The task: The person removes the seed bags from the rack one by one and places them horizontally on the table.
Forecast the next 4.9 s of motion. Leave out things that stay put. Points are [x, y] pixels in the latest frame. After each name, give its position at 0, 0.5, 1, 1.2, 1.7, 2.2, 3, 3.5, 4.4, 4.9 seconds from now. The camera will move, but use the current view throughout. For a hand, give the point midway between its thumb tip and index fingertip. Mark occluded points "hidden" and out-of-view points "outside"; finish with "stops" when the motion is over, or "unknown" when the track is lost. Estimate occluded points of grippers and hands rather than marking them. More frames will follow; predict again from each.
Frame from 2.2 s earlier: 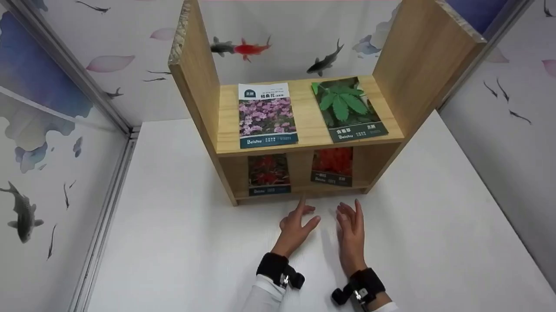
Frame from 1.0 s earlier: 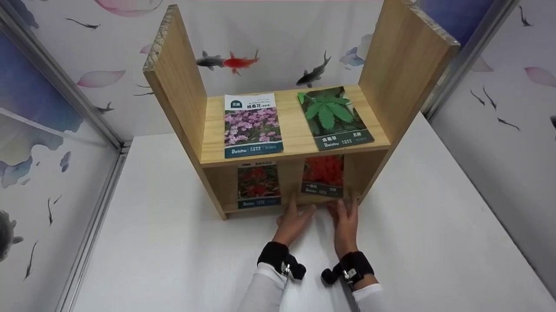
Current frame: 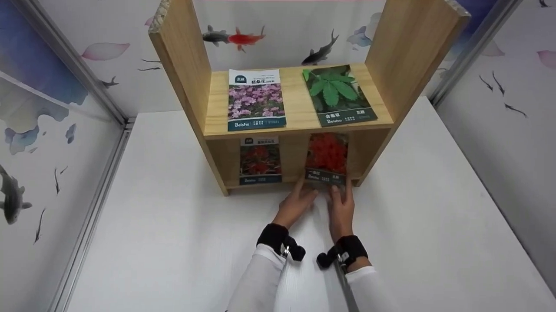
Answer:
red salvia seed bag with dark green band: [328, 159] [327, 168] [323, 175] [323, 178] [322, 189] [317, 201] [303, 220] [291, 227] [247, 233] [236, 234]
left hand: [314, 181] [314, 194] [310, 207] [309, 209] [304, 214] [296, 221] [282, 241] [272, 250] [230, 260] [222, 260]
right hand: [345, 181] [345, 192] [347, 199] [347, 201] [342, 211] [334, 222] [319, 241] [308, 247] [268, 252] [257, 252]

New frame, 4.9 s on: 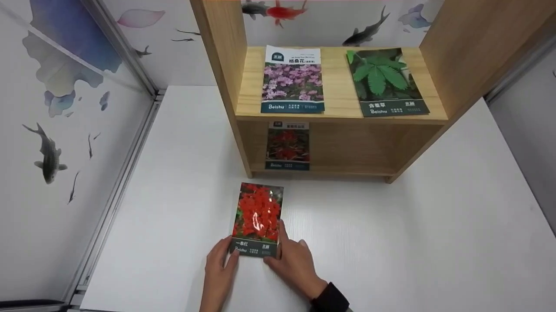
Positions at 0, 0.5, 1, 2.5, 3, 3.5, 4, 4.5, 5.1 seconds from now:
red salvia seed bag with dark green band: [257, 218] [242, 220] [236, 220] [227, 222] stops
left hand: [241, 241] [226, 243] unknown
right hand: [277, 238] [261, 239] [256, 238] [248, 238] [253, 229] [266, 221] [276, 218] [279, 217] [290, 215]

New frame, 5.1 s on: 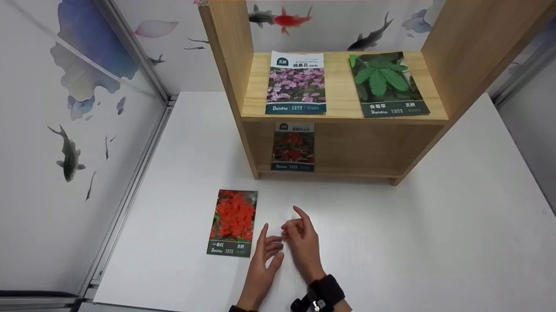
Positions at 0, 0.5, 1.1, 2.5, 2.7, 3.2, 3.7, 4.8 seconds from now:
left hand: [279, 236] [282, 222] [289, 203] [283, 177] [281, 173] [286, 171] [286, 173] [287, 178]
right hand: [295, 215] [307, 212] [312, 196] [316, 175] [315, 173] [315, 172] [313, 172] [313, 178]

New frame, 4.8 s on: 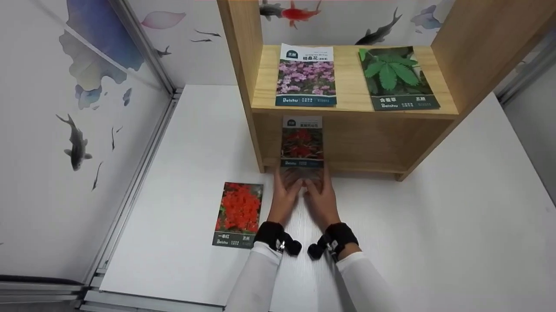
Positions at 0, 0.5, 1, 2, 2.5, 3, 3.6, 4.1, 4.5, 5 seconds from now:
red balsam seed bag with white top and blue band: [301, 141] [302, 146] [302, 152] [304, 157] [302, 160] [302, 165] [301, 171] [300, 175] stops
left hand: [293, 172] [293, 177] [292, 182] [291, 187] [291, 190] [289, 195] [286, 200] [281, 202] stops
right hand: [319, 172] [320, 176] [320, 182] [322, 192] [322, 195] [320, 201] [324, 205] stops

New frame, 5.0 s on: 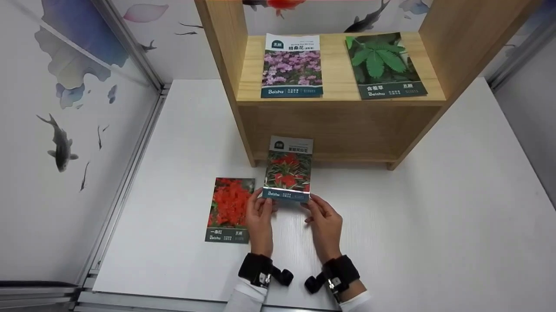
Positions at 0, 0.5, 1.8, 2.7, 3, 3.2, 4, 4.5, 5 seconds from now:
red balsam seed bag with white top and blue band: [288, 169] [291, 170] [293, 184] [287, 188] [287, 191] [285, 193] [285, 193] [286, 198] [286, 202]
left hand: [271, 195] [270, 196] [273, 203] [268, 204] [268, 205] [269, 205] [269, 209] [272, 209] [274, 213]
right hand: [314, 199] [316, 198] [317, 204] [312, 208] [310, 210] [308, 210] [310, 210] [308, 213] [308, 216]

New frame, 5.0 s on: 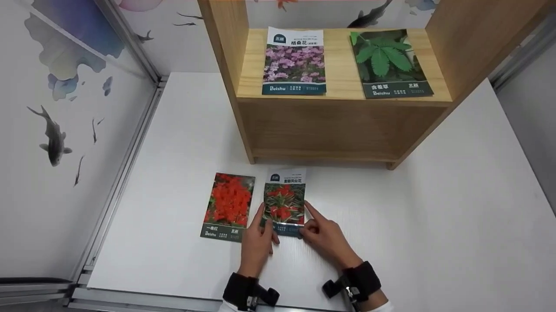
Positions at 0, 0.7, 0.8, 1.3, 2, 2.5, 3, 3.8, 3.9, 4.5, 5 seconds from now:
left hand: [273, 211] [270, 215] [270, 216] [268, 218] [267, 218] [268, 218] [282, 211] [274, 151] [271, 141] [265, 107] [266, 93]
right hand: [306, 215] [303, 216] [303, 217] [302, 217] [301, 216] [305, 212] [324, 205] [340, 171] [341, 164] [338, 116] [335, 100]

